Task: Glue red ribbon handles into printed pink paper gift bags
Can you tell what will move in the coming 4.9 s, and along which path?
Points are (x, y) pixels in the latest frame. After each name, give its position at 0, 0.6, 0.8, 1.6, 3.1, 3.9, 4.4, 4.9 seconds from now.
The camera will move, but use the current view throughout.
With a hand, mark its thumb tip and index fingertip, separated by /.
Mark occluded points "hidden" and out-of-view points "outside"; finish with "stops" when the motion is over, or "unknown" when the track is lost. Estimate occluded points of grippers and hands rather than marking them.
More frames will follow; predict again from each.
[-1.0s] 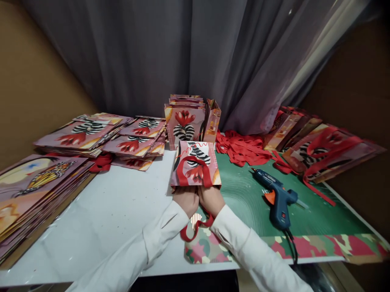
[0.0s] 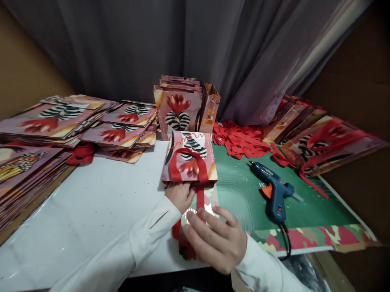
left hand: (193, 186)/(192, 182) (194, 187)/(193, 182) (193, 187)/(193, 181) (193, 187)/(193, 181) (193, 188)/(193, 180) (265, 195)/(262, 194) (258, 186)/(255, 186) (255, 179)/(251, 189)
right hand: (194, 248)/(185, 233) (237, 201)/(214, 204) (251, 190)/(231, 185) (264, 181)/(255, 170) (263, 188)/(268, 166) (257, 205)/(272, 173) (274, 205)/(282, 176) (285, 196)/(275, 187)

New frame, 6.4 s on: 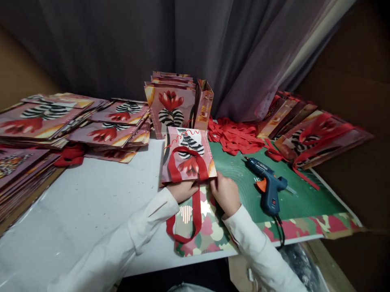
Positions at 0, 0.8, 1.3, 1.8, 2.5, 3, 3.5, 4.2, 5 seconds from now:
pink printed paper gift bag with red ribbon handles: (188, 157) (183, 156) (183, 156) (181, 157) (185, 154) (188, 161) (189, 166) (186, 174) (185, 170)
left hand: (198, 184)/(201, 176) (192, 179)/(193, 174) unknown
right hand: (214, 180)/(214, 181) (201, 187)/(200, 187) (203, 187)/(201, 187) (207, 187)/(208, 190) (212, 181)/(208, 169) (219, 178)/(212, 169) (208, 190)/(201, 186) (220, 195)/(208, 190) (196, 169)/(202, 157)

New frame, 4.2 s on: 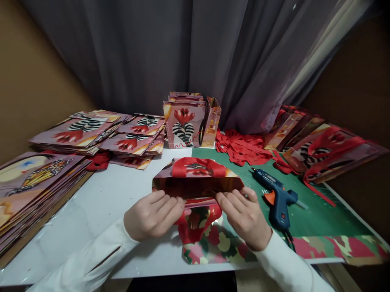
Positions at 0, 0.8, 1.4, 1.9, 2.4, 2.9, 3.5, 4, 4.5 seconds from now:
pink printed paper gift bag with red ribbon handles: (197, 179) (196, 177) (200, 170) (201, 169) (202, 174) (202, 172) stops
left hand: (180, 203)/(183, 203) (192, 252)/(199, 252) (208, 154)/(207, 144) (208, 153)/(206, 144) (193, 185)/(193, 194) (199, 203)/(202, 206) (206, 200)/(209, 198) (205, 201)/(208, 194) (209, 204)/(211, 196)
right hand: (227, 201)/(216, 196) (205, 177)/(210, 166) (189, 248)/(187, 265) (221, 261)/(215, 276) (213, 178)/(207, 172) (208, 264)/(201, 274) (224, 214)/(216, 199) (224, 206)/(220, 204) (224, 205)/(220, 197)

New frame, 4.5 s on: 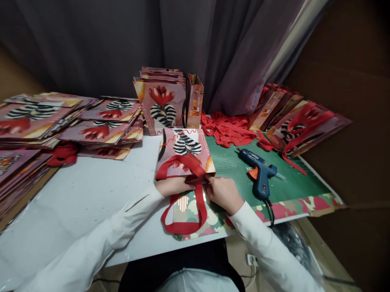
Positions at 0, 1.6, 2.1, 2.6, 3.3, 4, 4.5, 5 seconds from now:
pink printed paper gift bag with red ribbon handles: (185, 156) (178, 181) (179, 182) (183, 181) (185, 173) (181, 176) stops
right hand: (211, 186)/(207, 179) (216, 194)/(211, 196) (217, 196)/(216, 200) (221, 195)/(214, 194) (219, 186)/(215, 184) (215, 196)/(205, 188) (213, 197)/(207, 199) (226, 198)/(211, 191)

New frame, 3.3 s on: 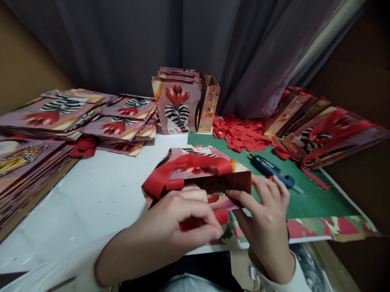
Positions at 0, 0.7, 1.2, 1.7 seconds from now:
left hand: (222, 230)/(214, 244) (187, 207)/(202, 197) (186, 219)/(199, 206) (152, 215)/(183, 196)
right hand: (233, 195)/(228, 193) (229, 207)/(217, 196) (227, 208)/(219, 209) (242, 211)/(224, 200)

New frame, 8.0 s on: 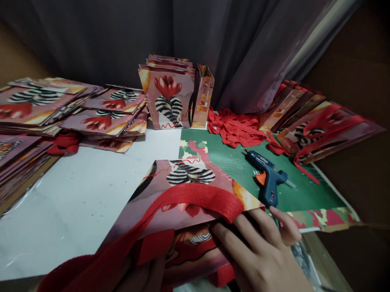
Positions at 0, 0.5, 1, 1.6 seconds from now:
pink printed paper gift bag with red ribbon handles: (185, 212) (186, 211) (183, 200) (181, 168)
right hand: (231, 242)/(211, 230) (231, 242)/(211, 225) (230, 226)/(209, 217) (221, 194)/(199, 192)

